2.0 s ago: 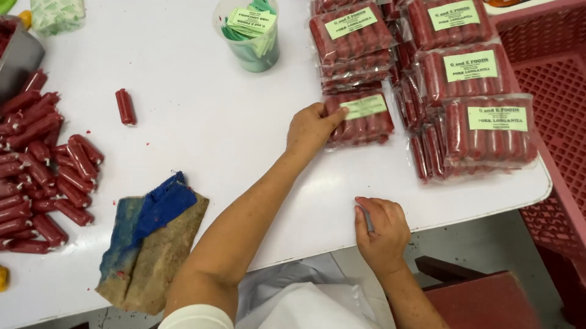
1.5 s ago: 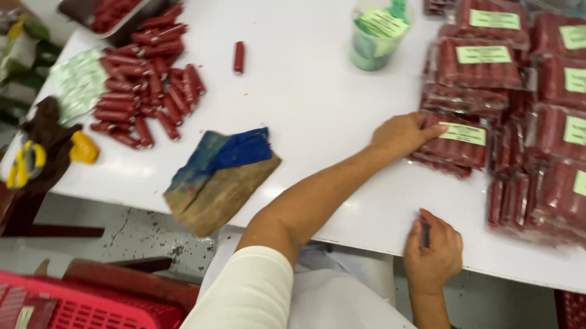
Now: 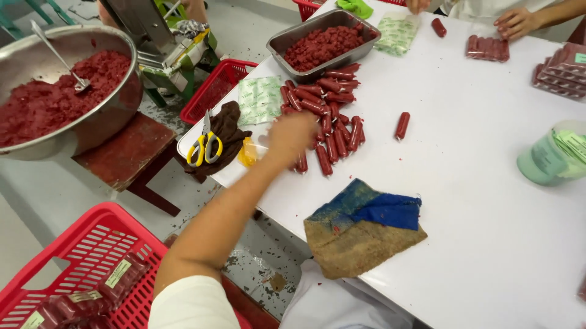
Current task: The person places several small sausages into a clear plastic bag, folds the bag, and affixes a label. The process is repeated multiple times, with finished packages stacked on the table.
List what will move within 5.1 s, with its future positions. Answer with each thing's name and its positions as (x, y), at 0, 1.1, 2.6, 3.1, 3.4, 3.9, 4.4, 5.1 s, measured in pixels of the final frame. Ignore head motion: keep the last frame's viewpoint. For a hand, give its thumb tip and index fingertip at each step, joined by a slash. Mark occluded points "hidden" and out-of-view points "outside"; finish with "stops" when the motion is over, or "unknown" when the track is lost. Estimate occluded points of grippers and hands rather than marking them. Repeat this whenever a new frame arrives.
clear plastic bag: (264, 149) outside (550, 328) (550, 325) (555, 323) (542, 310) (551, 314) (555, 312)
small red sausage: (402, 125) (402, 125) (464, 248) (459, 253) (459, 253) (459, 253) (459, 253) (482, 259)
small red sausage: hidden hidden (457, 234) (444, 240) (444, 240) (444, 240) (444, 240) (483, 241)
small red sausage: (355, 133) (355, 133) (355, 133) (387, 136) (472, 251) (458, 268) stops
small red sausage: hidden hidden (364, 137) (364, 137) (364, 137) (357, 138) (419, 151) (467, 209)
left hand: (307, 155)/(313, 142) (529, 278)/(491, 265) (453, 232)/(448, 232) (387, 141)/(394, 135) (471, 250)/(477, 243) (349, 129)/(354, 131) (409, 156)/(411, 141) (481, 265)/(507, 242)
right hand: outside/(535, 265) outside/(541, 300) outside outside outside/(507, 323) outside outside/(518, 327) outside

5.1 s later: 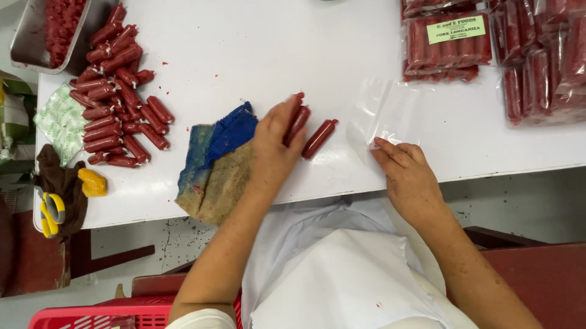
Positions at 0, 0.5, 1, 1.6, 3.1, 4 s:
clear plastic bag: (385, 117) (385, 119) (389, 118) (411, 148) (327, 153) (331, 151)
small red sausage: (297, 125) (302, 143) (347, 182) (362, 167) (343, 142) (350, 156)
small red sausage: (291, 108) (294, 135) (343, 170) hidden (337, 128) (339, 143)
small red sausage: (319, 139) (317, 147) (362, 190) hidden (359, 147) (361, 166)
small red sausage: (248, 96) (300, 117) hidden hidden hidden (328, 137)
left hand: (309, 127)/(301, 97) (311, 159)/(307, 122) (355, 199)/(348, 156) (364, 181)/(368, 147) (343, 177)/(338, 128) (342, 173)/(339, 155)
right hand: (390, 165)/(373, 152) (392, 171)/(373, 155) (379, 178)/(362, 147) (389, 173)/(371, 145) (361, 135)/(359, 117) (353, 139)/(356, 119)

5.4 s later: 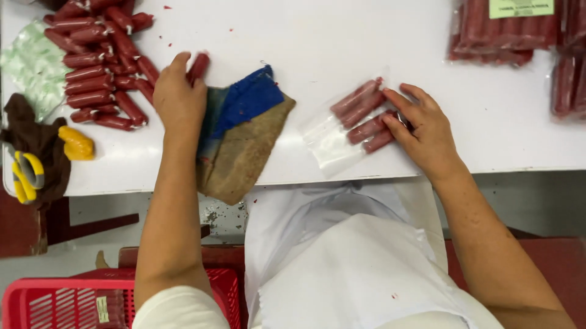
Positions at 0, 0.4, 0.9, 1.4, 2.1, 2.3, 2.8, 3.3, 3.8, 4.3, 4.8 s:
clear plastic bag: (350, 126) (350, 124) (364, 119) (376, 108) (371, 126) (371, 127) (366, 128) (365, 123) (373, 120) (350, 130) (348, 128)
small red sausage: (368, 129) (371, 128) (381, 130) (394, 112) (391, 109) (387, 107) (384, 115) (387, 108) (396, 110) (369, 142) (367, 141)
small red sausage: (363, 109) (365, 108) (366, 103) (371, 93) (361, 104) (357, 105) (356, 105) (359, 94) (369, 98) (362, 116) (364, 113)
small red sausage: (381, 140) (382, 140) (387, 140) (402, 123) (405, 110) (402, 109) (399, 114) (399, 110) (408, 118) (372, 155) (369, 154)
small red sausage: (354, 98) (357, 97) (358, 92) (361, 84) (346, 107) (344, 108) (342, 101) (345, 90) (356, 92) (358, 102) (367, 100)
small red sausage: (197, 69) (293, 159) (365, 121) (387, 101) (377, 104) (372, 105) (371, 109) (375, 100) (384, 103) (366, 129) (365, 127)
left hand: (193, 81)/(186, 55) (287, 170)/(281, 153) (352, 143)/(352, 128) (346, 131)/(350, 131) (335, 163)/(326, 161) (337, 173)/(331, 172) (338, 153)/(341, 138) (386, 142)/(375, 110) (334, 139)/(325, 112) (318, 134)/(271, 98) (279, 121)/(236, 82)
right hand: (388, 117)/(386, 92) (389, 119)/(389, 93) (391, 120)/(400, 83) (429, 73)/(401, 43) (366, 162)/(347, 129) (349, 142)/(339, 131) (384, 166)/(379, 152) (382, 168)/(381, 165) (398, 113)/(402, 83) (359, 162)/(360, 104) (353, 164)/(364, 101)

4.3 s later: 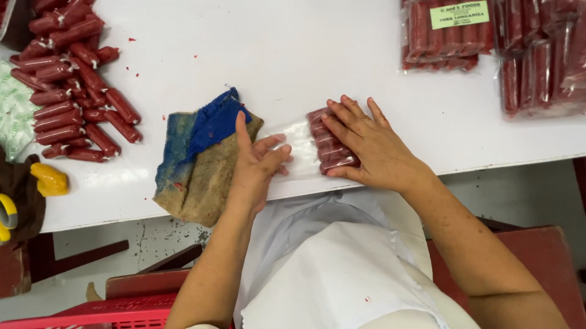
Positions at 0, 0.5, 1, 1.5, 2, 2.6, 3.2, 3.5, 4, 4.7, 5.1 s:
clear plastic bag: (316, 144) (315, 142) (312, 144) (308, 143) (308, 143) (315, 146) (323, 145) (322, 143) (322, 144) (325, 147) (328, 148)
small red sausage: (335, 155) (334, 153) (332, 156) (330, 155) (330, 155) (336, 157) (341, 156) (340, 155) (340, 156) (346, 158) (349, 158)
small red sausage: (325, 131) (329, 128) (329, 127) (329, 128) (329, 128) (331, 127) (337, 130) (335, 129) (335, 130) (337, 126) (343, 128)
small red sausage: (320, 118) (330, 115) (329, 115) (330, 114) (330, 114) (330, 114) (334, 118) stops
small red sausage: (330, 143) (330, 141) (330, 142) (328, 141) (328, 141) (333, 144) (340, 143) (338, 141) (338, 142) (343, 143) (350, 142)
light green paper label: hidden hidden hidden outside outside (287, 113) (313, 138) (304, 133) (305, 138) (325, 146) (335, 141)
left hand: (286, 151)/(239, 119) (246, 142)/(199, 108) (232, 162)/(210, 129) (222, 163)/(201, 130) (219, 163)/(198, 133) (274, 122)/(267, 116) (303, 144)/(303, 143) (296, 138)/(296, 134) (299, 147)/(296, 141) (321, 156)/(320, 151) (319, 154)/(316, 142)
right hand: (327, 176)/(322, 120) (323, 177)/(327, 116) (329, 154)/(330, 102) outside outside (310, 144)/(315, 98) (341, 187)/(336, 104) (341, 187)/(334, 106) (339, 190)/(332, 110) (336, 173)/(344, 107) (347, 160)/(347, 110)

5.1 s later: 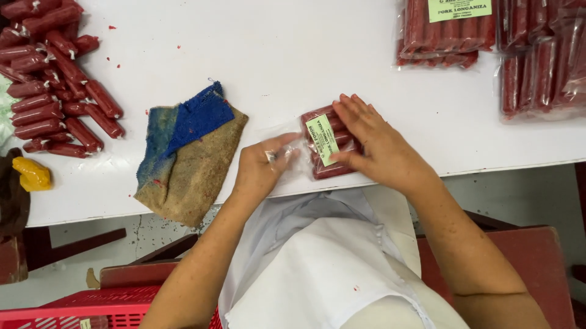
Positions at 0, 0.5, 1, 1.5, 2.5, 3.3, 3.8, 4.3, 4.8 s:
clear plastic bag: (316, 146) (313, 147) (312, 154) (346, 179) (393, 68) hidden hidden hidden hidden
light green paper label: (322, 140) (325, 140) (325, 153) (353, 120) (409, 54) hidden hidden hidden hidden
left hand: (305, 153)/(303, 140) (270, 165)/(283, 172) (261, 194)/(254, 183) (306, 191)/(307, 187) (391, 71)/(381, 70) (191, 111)/(198, 106) (20, 136)/(22, 125) outside (20, 136)/(27, 138)
right hand: (334, 159)/(335, 107) (330, 103)/(314, 93) (304, 122)/(305, 125) (394, 178)/(398, 170) (406, 150)/(465, 115) (397, 152)/(429, 116) (405, 139)/(401, 131) (403, 146)/(412, 118) (406, 146)/(398, 130)

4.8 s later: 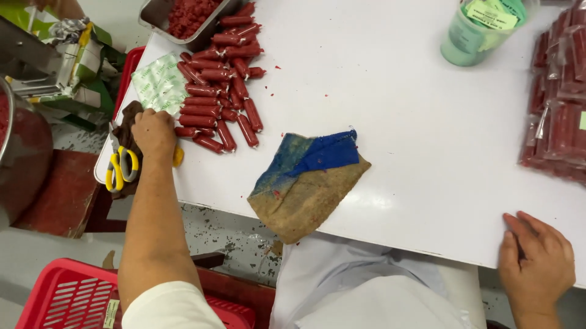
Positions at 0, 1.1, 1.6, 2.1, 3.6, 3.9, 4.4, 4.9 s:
clear plastic bag: (156, 102) (448, 239) (445, 237) (443, 235) (462, 227) (471, 216) (505, 216) (505, 220)
blue and tan cloth: (309, 183) (386, 150) (331, 30) (284, 81) (240, 192) (164, 226) (203, 213) (396, 185)
left hand: (168, 117)/(168, 120) (431, 152)/(435, 121) outside (294, 63)/(283, 45) (250, 210)/(251, 187) (169, 218)/(168, 203) (207, 224)/(204, 204) (396, 213)/(425, 185)
right hand: (515, 233)/(509, 216) (496, 266)/(501, 228) unknown

